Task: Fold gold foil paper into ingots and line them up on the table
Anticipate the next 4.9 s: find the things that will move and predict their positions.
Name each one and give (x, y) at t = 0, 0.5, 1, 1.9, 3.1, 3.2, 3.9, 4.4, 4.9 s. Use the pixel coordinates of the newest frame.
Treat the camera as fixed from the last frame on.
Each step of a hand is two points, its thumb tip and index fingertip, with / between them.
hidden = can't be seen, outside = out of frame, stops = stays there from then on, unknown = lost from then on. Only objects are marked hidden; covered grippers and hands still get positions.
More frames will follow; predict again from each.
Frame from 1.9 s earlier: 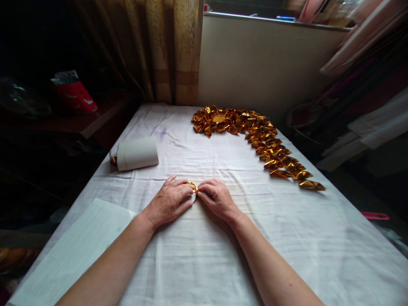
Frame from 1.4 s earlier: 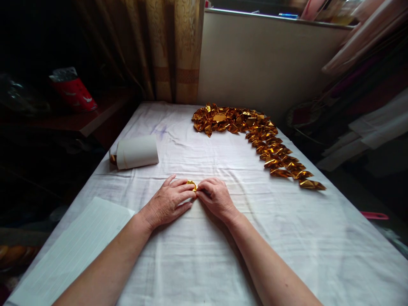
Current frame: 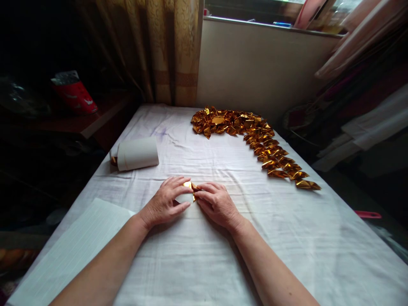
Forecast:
left hand: (187, 202)/(192, 192) (174, 198)/(173, 198) (177, 194)/(177, 190) (177, 193)/(177, 194) (176, 187)/(179, 186) (176, 187)/(178, 187) (179, 190)/(182, 186) (176, 205)/(180, 189) (175, 197)/(179, 192)
right hand: (197, 199)/(193, 196) (196, 201)/(191, 197) (194, 202)/(190, 197) (196, 194)/(193, 193) (200, 186)/(195, 182) (192, 192)/(187, 182) (192, 201)/(192, 184) (192, 201)/(192, 184) (189, 200)/(189, 181)

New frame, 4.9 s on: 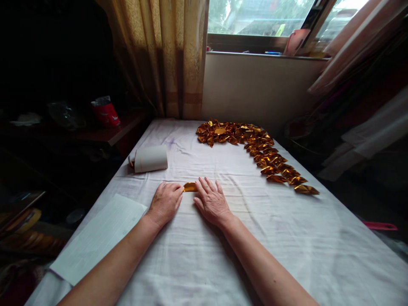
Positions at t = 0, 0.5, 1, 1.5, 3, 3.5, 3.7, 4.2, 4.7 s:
left hand: (181, 195)/(185, 192) (184, 190)/(184, 191) (184, 189)/(185, 189) (188, 189)/(185, 189) (187, 188)/(186, 187) (185, 186)/(186, 186) stops
right hand: (194, 199)/(194, 183) (191, 199)/(190, 185) (192, 199)/(192, 186) (197, 196)/(196, 186) (202, 189)/(199, 187) (204, 188)/(200, 187) (204, 188)/(200, 188) (204, 189)/(200, 187) (204, 188)/(201, 192)

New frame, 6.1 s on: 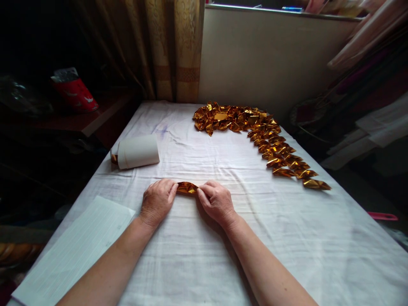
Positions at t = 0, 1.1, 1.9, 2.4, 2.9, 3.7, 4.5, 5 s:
folded gold foil ingot: (187, 188) (188, 188) (190, 186) (195, 183) (264, 170) (289, 180) stops
left hand: (176, 185)/(175, 190) (178, 186)/(177, 190) (182, 188)/(180, 190) (184, 190)/(180, 193) (180, 187)/(177, 194) stops
right hand: (199, 189)/(197, 195) (199, 188)/(197, 196) (203, 186)/(199, 191) (209, 183)/(206, 185) (276, 176)/(273, 173) (295, 186)/(292, 185) (289, 184)/(284, 182) (232, 179)/(229, 180)

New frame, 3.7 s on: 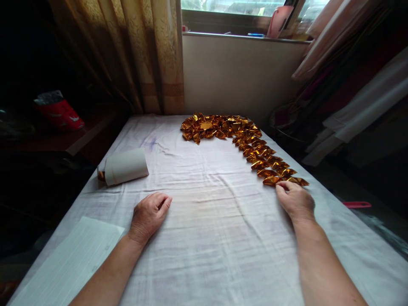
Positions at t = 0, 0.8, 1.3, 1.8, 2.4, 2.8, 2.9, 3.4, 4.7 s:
gold foil sheet with white back: hidden hidden hidden hidden (132, 166) (153, 163) (165, 159) (183, 178) (181, 186)
left hand: (169, 198)/(168, 205) (169, 198)/(168, 204) (167, 197)/(168, 203) (113, 182)/(125, 190) (116, 182)/(128, 191) (119, 181)/(129, 191) (120, 181)/(130, 191) (146, 189)/(152, 191) (162, 192)/(165, 180)
right hand: (278, 185)/(276, 185) (272, 184)/(268, 182) (221, 185)/(218, 186) (156, 174)/(158, 174) (145, 167)/(146, 172) (165, 162)/(163, 164) (176, 160)/(174, 160) (190, 196)/(189, 196) (201, 190)/(195, 189)

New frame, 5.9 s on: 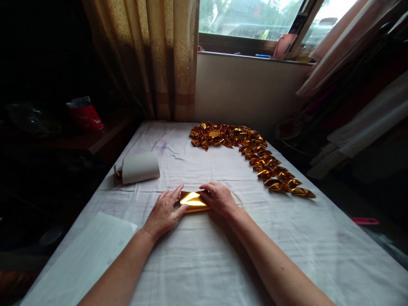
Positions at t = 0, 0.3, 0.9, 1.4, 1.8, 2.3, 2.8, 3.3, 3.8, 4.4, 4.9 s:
left hand: (186, 205)/(183, 185) (186, 205)/(188, 196) (186, 205)/(187, 193) (190, 194)/(187, 194) (188, 194)/(186, 196) (189, 191)/(186, 197) (187, 190)/(185, 196) (185, 192)/(183, 194) (186, 196)/(184, 194) (188, 200)/(184, 194) (192, 203)/(193, 204)
right hand: (202, 193)/(199, 191) (204, 195)/(203, 194) (204, 196)/(203, 196) (206, 193)/(205, 193) (207, 193)/(206, 193) (208, 191)/(207, 193) (207, 191)/(205, 194) stops

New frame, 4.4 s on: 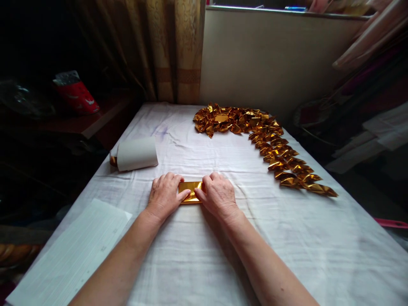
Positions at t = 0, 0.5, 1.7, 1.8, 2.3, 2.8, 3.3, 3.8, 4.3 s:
gold foil sheet with white back: (191, 192) (195, 191) (200, 192) (199, 192) (197, 192) (193, 194) (193, 192) (199, 189) (193, 190)
left hand: (186, 190)/(182, 184) (190, 194)/(191, 195) (200, 198)/(192, 194) (198, 198)/(192, 195) (183, 199)/(192, 195) (180, 200)/(190, 199) (173, 202)/(185, 202) (197, 193)/(198, 179) (187, 197)/(184, 179)
right hand: (197, 187)/(204, 185) (197, 188)/(204, 186) (211, 197)/(206, 188) (211, 197)/(206, 188) (211, 196)/(206, 188) (201, 194)/(193, 179) (199, 195)/(201, 179) stops

